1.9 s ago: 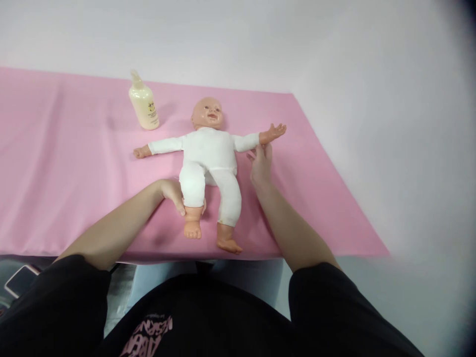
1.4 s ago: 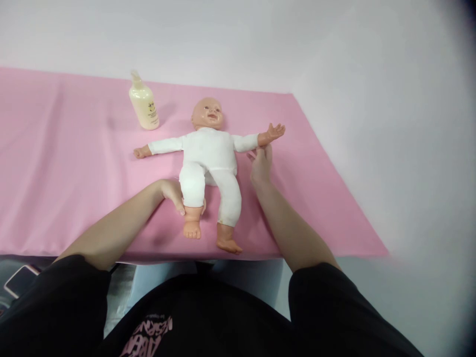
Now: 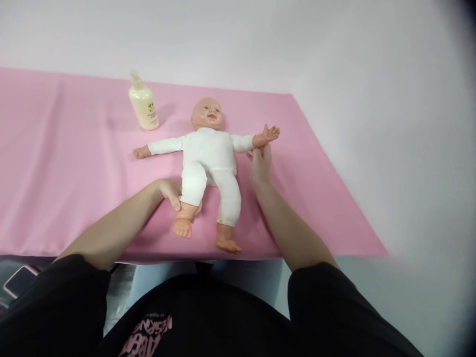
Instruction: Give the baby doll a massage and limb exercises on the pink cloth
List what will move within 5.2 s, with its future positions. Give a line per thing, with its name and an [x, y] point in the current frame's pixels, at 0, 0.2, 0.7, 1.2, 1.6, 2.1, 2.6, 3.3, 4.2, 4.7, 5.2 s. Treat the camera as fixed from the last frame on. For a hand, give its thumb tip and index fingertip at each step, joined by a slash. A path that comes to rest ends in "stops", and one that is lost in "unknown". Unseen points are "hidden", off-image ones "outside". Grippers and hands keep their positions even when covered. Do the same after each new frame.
left hand: [169, 216]/[183, 214] [166, 218]/[182, 214] [167, 197]/[182, 208] [171, 161]/[186, 184] [177, 151]/[188, 178] [182, 150]/[187, 171] [182, 146]/[188, 171] [190, 154]/[199, 173] [178, 222]/[198, 214] [197, 210]/[194, 215] [180, 180]/[188, 196]
right hand: [252, 147]/[255, 135] [252, 147]/[255, 135] [251, 147]/[254, 140] [251, 146]/[252, 141] [250, 145]/[252, 140] [246, 145]/[250, 139] [241, 146]/[247, 138] [224, 159]/[223, 149] [254, 143]/[262, 136] [252, 144]/[261, 136] unknown

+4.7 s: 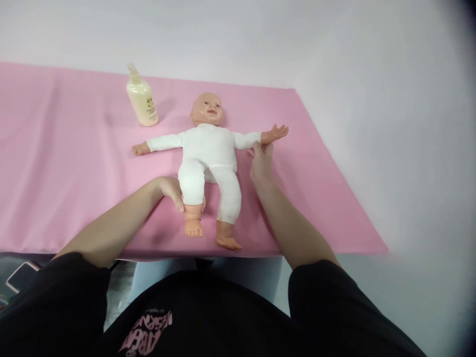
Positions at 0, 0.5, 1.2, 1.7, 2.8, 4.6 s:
left hand: [196, 207]/[194, 213] [179, 177]/[188, 194] [182, 141]/[189, 164] [187, 140]/[195, 163] [196, 152]/[203, 170] [179, 193]/[195, 199]

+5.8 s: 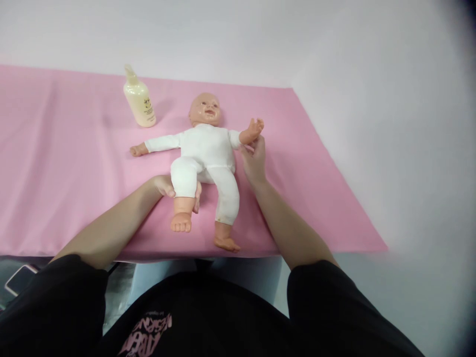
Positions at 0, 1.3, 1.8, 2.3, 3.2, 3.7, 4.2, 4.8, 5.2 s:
left hand: [170, 193]/[192, 194] [168, 165]/[186, 181] [181, 146]/[193, 165] [187, 145]/[199, 165] [172, 218]/[193, 213] [173, 218]/[189, 213] [172, 180]/[189, 197] [185, 146]/[196, 163] [189, 150]/[200, 169]
right hand: [238, 144]/[245, 130] [239, 142]/[245, 128] [226, 155]/[223, 144] [224, 155]/[214, 148] [247, 140]/[253, 133] [253, 140]/[255, 133] [249, 140]/[253, 132] [225, 155]/[218, 146] [223, 153]/[222, 144]

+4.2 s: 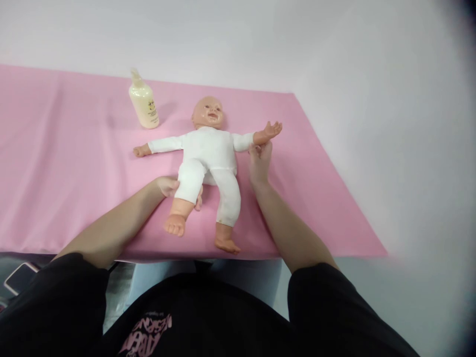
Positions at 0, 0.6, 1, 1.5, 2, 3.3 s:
left hand: [174, 181]/[191, 198] [188, 148]/[198, 165] [192, 151]/[202, 170] [186, 214]/[204, 213] [179, 197]/[195, 209] [182, 181]/[206, 208]
right hand: [250, 143]/[254, 135] [227, 157]/[220, 148] [225, 156]/[224, 146] [253, 144]/[258, 136] [250, 142]/[262, 129] [270, 132]/[270, 129]

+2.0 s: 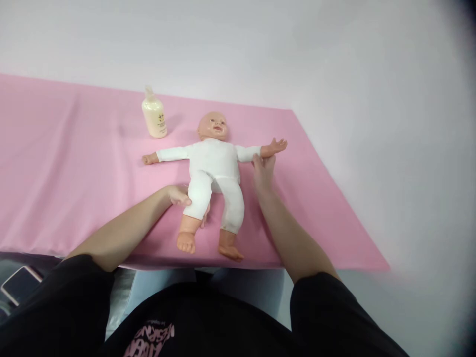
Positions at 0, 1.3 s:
left hand: [187, 203]/[200, 216] [191, 188]/[211, 215]
right hand: [253, 153]/[264, 142] [272, 146]/[271, 142]

